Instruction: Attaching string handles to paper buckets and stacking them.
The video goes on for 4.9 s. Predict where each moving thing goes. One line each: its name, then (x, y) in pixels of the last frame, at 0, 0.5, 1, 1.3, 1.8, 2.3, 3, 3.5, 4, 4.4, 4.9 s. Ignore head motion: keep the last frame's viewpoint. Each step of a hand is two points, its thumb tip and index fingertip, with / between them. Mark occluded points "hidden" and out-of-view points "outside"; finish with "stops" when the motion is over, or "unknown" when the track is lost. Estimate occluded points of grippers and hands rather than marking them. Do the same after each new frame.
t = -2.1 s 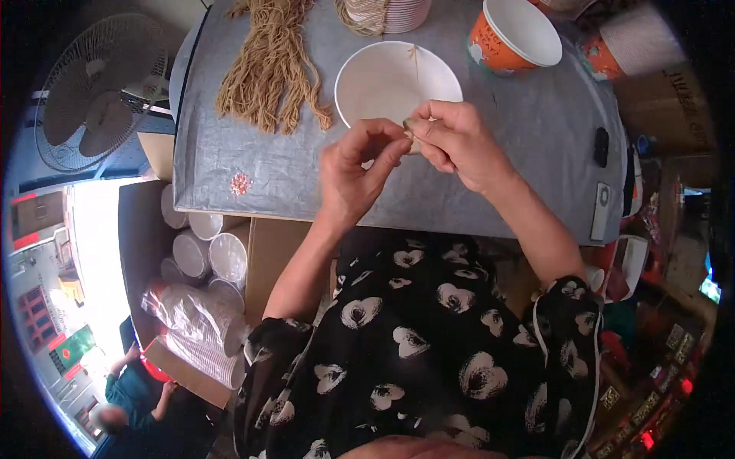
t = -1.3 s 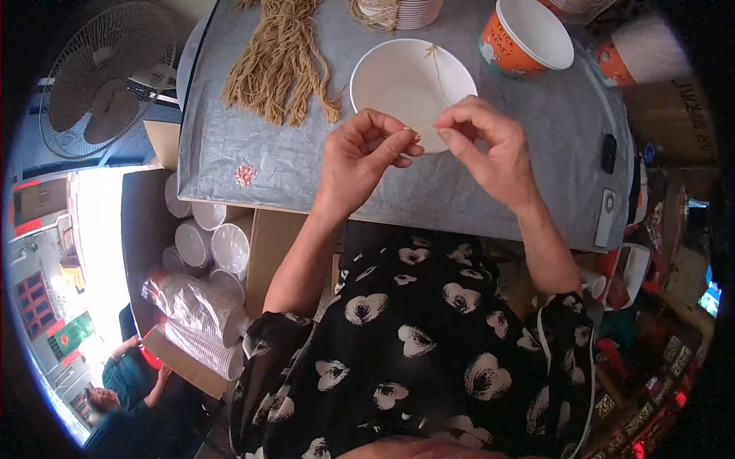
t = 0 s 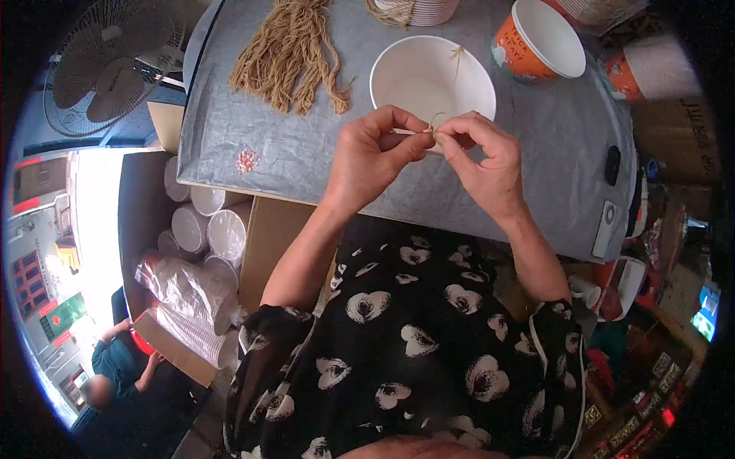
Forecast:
orange paper bucket: (432, 87) (434, 88) (433, 89) (432, 91) (434, 91) (434, 91) (443, 94) stops
twine string: (443, 112) (442, 113) (438, 118) (437, 118) (441, 118) (448, 112) (468, 113) (466, 102) stops
left hand: (425, 138)/(422, 131) (425, 138)/(423, 117) (425, 138)/(422, 132) (424, 137)/(424, 130) (430, 136)/(429, 135) (440, 143)/(438, 136) (438, 144)/(435, 137) (437, 146)/(432, 139) (432, 148)/(428, 141) (436, 142)/(431, 139) (436, 140)/(431, 141)
right hand: (441, 138)/(443, 130) (441, 138)/(441, 130) (443, 138)/(442, 129) (443, 139)/(442, 132) (445, 139)/(444, 134) (449, 134)/(448, 136) (451, 135)/(448, 133) (451, 139)/(449, 137) (447, 147)/(448, 146) stops

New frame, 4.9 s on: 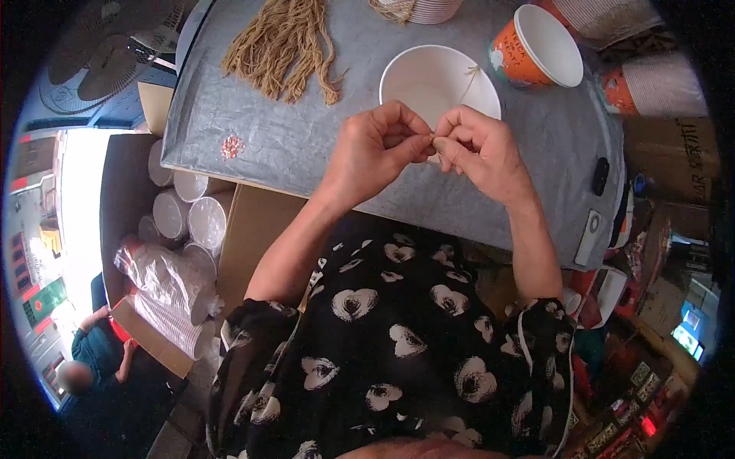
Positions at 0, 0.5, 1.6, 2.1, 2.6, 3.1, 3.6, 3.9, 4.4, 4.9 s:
twine string: (463, 99) (465, 97) (465, 97) (460, 114) (455, 118) (448, 125) (447, 125) (445, 127) (453, 126) (453, 118)
left hand: (427, 136)/(421, 138) (427, 135)/(422, 136) (426, 134)/(425, 135) (427, 132)/(426, 130) (425, 130)/(425, 131) (427, 133)/(428, 133) (430, 133)/(430, 131) (431, 131)/(429, 119) (428, 134)/(431, 112) (447, 125)/(444, 127)
right hand: (439, 141)/(442, 141) (442, 138)/(441, 134) (440, 137)/(441, 138) (451, 126)/(445, 128) (463, 122)/(462, 115) (454, 125)/(448, 127) (452, 129)/(449, 128) (451, 127)/(448, 129) (459, 119)/(457, 124) (477, 113)/(480, 109)

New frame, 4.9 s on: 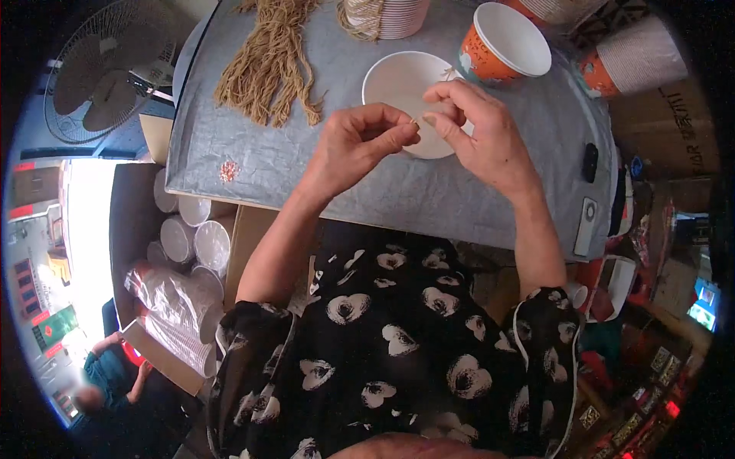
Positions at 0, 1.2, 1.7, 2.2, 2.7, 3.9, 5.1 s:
orange paper bucket: (411, 96) (478, 81) (572, 15) hidden hidden outside outside
twine string: (418, 120) (393, 86) outside outside outside outside hidden
stack of paper buckets with handles: (386, 17) (386, 17) (386, 17) (386, 17) (386, 17) outside outside
left hand: (411, 128)/(411, 130) (393, 95)/(411, 89) outside unknown
right hand: (436, 112)/(439, 108) (539, 139)/(554, 71) (642, 94)/(638, 31) unknown

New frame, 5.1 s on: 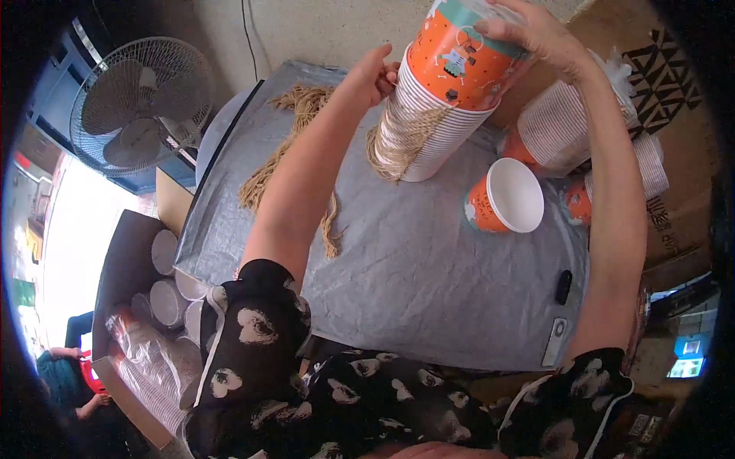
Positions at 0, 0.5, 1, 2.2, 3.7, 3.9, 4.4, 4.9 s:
orange paper bucket: (465, 55) (476, 64) (459, 56) (493, 88) (461, 126) (508, 125) (488, 93) (475, 86)
stack of paper buckets with handles: (436, 111) (454, 114) (425, 109) (479, 146) (483, 167) (507, 164) (462, 136) (435, 113)
left hand: (390, 43)/(395, 65) (425, 19)/(433, 23) (382, 37)/(393, 37) (505, 53)/(521, 24) (413, 154)/(422, 117) (492, 105)/(511, 74) (497, 44)/(519, 23) (399, 142)/(405, 137)
right hand: (479, 29)/outside (486, 34)/(504, 8) (474, 24)/outside (504, 278)/(511, 270) (497, 279)/(500, 275) stops

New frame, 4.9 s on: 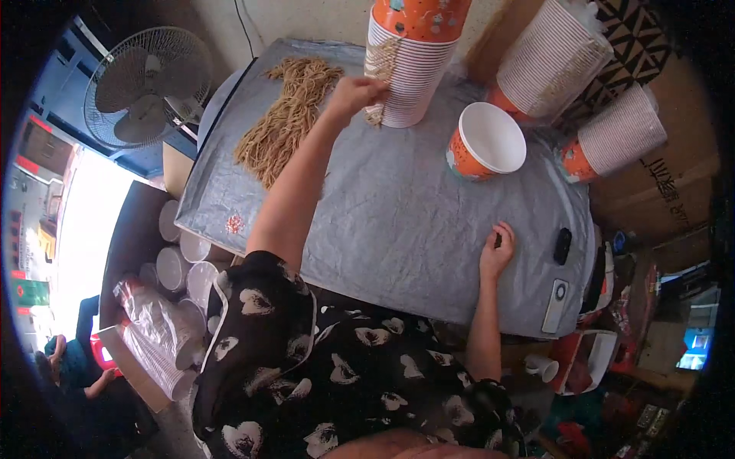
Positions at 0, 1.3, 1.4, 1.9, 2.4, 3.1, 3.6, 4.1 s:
orange paper bucket: (491, 138) (491, 138) (491, 138) (506, 158) (512, 208) (527, 218) (444, 228) (425, 209)
orange paper bucket: (467, 160) (467, 160) (467, 160) (473, 158) (479, 188) (493, 151) (479, 146) (479, 146)
left hand: (378, 94)/(384, 91) (413, 130)/(410, 126) (444, 138)/(443, 134) (491, 191)/(484, 130) (484, 242)/(512, 188) (486, 191)/(487, 147) (369, 196)/(369, 186) (331, 173)/(327, 171)
right hand: (493, 232)/(495, 227) (529, 181)/(528, 182) (529, 162)/(531, 164) (524, 181)/(528, 182) (504, 225)/(505, 229) (523, 264)/(521, 254) (482, 249)/(479, 253) (402, 289)/(401, 290)

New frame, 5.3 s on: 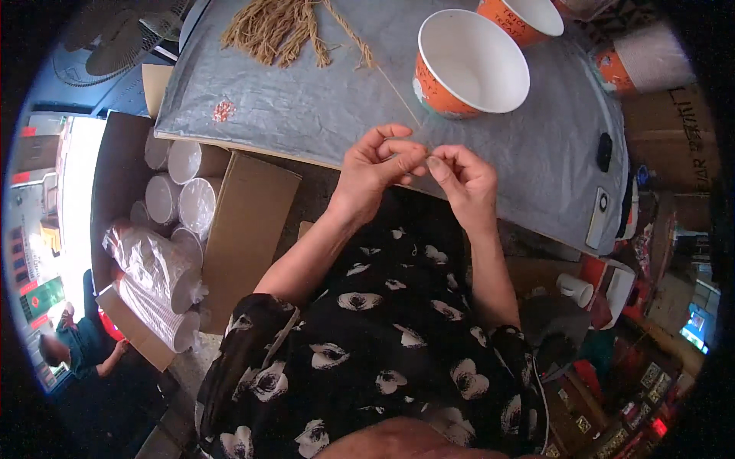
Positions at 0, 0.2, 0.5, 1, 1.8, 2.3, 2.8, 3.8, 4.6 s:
orange paper bucket: (471, 64) (471, 64) (471, 64) (471, 64) (449, 54) (443, 84) (439, 115) (443, 117) (444, 102)
twine string: (390, 85) (403, 93) (411, 98) (413, 103) (603, 153) (488, 127) (441, 165) (436, 171) (431, 162)
left hand: (414, 152)/(407, 133) (399, 142)/(394, 125) (416, 143)/(422, 158) (429, 158)/(429, 168) (412, 95)/(423, 84) (400, 137)/(407, 124) (383, 179)/(400, 161) (385, 176)/(403, 163) (405, 171)/(416, 154)
right hand: (432, 160)/(429, 156) (440, 158)/(438, 156) (443, 160)/(446, 156) (444, 170)/(447, 164) (612, 165)/(619, 160) (503, 127)/(509, 123) (451, 161)/(455, 159) (449, 167)/(455, 166) (444, 155)/(449, 153)

